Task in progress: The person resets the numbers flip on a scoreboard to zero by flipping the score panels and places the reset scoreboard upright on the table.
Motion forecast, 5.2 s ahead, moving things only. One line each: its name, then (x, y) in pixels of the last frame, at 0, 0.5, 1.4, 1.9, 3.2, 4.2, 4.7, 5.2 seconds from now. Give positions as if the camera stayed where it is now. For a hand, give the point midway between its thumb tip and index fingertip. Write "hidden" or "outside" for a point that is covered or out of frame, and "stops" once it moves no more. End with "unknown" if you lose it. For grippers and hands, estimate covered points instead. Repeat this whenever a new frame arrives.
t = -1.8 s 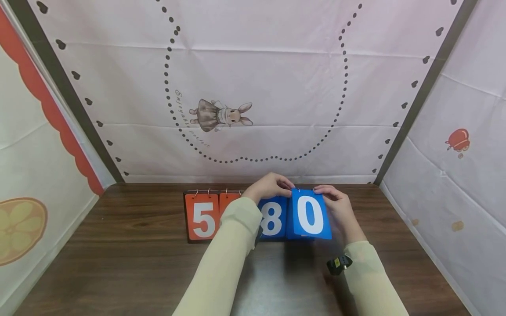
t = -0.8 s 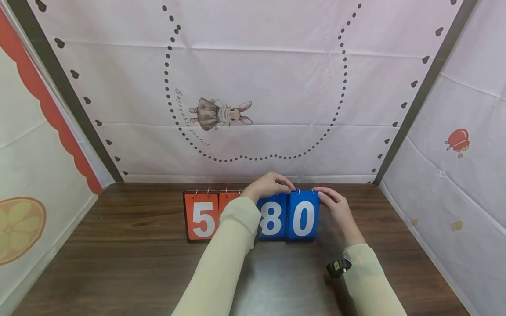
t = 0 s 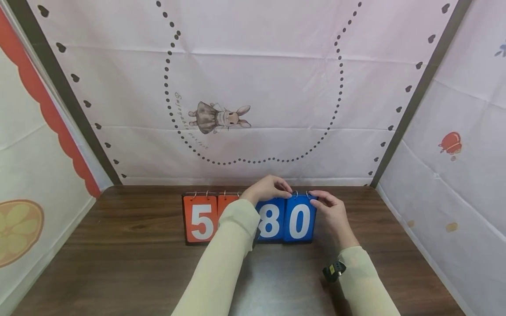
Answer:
blue number 7 flip card: hidden hidden hidden hidden (269, 171) (275, 176) (275, 176) (275, 181)
left hand: (281, 194) (272, 169) (245, 191) (247, 192) (247, 191) (248, 191) (248, 192) (247, 195)
right hand: (301, 194) (303, 184) (271, 188) (272, 190) (271, 189) (274, 189) (267, 193) (265, 196)

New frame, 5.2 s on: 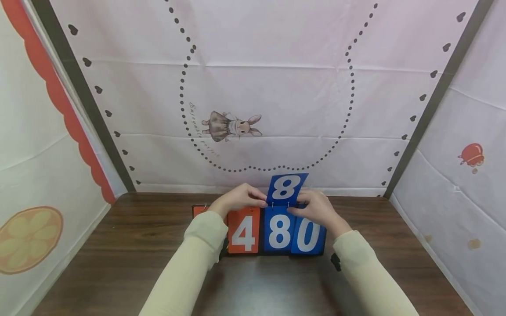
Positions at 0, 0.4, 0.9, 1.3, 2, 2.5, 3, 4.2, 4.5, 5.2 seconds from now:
blue number 7 flip card: (286, 189) (285, 197) (287, 214) (281, 234) (278, 229) stops
right hand: (276, 204) (278, 203) (283, 203) (282, 205) (277, 196) (277, 198) (280, 199) (282, 188) (283, 195) (283, 196)

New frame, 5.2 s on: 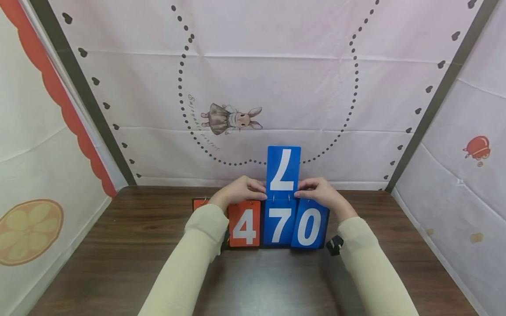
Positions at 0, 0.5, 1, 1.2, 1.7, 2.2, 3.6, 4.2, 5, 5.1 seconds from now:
blue number 6 flip card: (282, 171) (286, 179) (283, 195) (287, 209) (285, 227) (281, 229) stops

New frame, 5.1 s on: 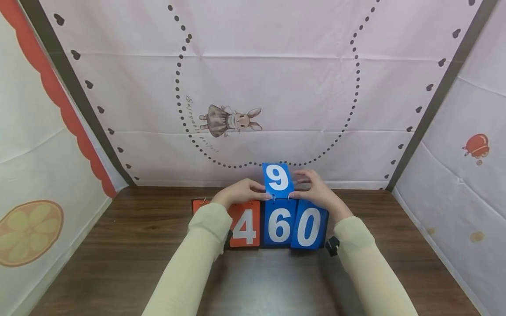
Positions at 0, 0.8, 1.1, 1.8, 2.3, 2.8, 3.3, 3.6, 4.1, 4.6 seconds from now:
blue number 5 flip card: (277, 180) (281, 173) (285, 179) (288, 197) (284, 177) (285, 180) (282, 201) (288, 213) (286, 231) (279, 227)
left hand: (259, 193) (257, 198) (256, 199) (256, 202) (256, 198) (256, 199) (256, 203) (257, 203) (256, 201) (258, 196)
right hand: (281, 184) (282, 195) (284, 197) stops

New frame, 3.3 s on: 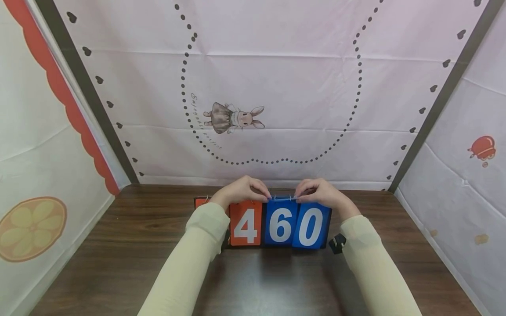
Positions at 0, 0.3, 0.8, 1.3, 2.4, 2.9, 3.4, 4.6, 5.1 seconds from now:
blue number 5 flip card: (283, 197) (289, 209) (285, 226) (278, 221) (273, 224) stops
blue number 4 flip card: hidden hidden hidden hidden hidden hidden (281, 195) (281, 174) (283, 169)

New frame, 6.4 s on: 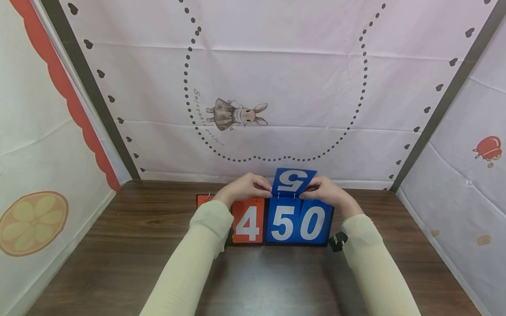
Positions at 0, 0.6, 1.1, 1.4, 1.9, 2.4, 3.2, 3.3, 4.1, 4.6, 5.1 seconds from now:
blue number 4 flip card: (293, 181) (293, 185) (293, 205) (292, 214) (291, 220) (283, 220) stops
blue flip card with 4 on its back: hidden hidden hidden hidden hidden hidden hidden hidden hidden (285, 192) (281, 174)
right hand: (289, 193) (287, 191) (288, 195) (287, 193) (287, 194) (286, 194) (282, 183) (281, 182) (282, 187) (286, 185) (286, 181)

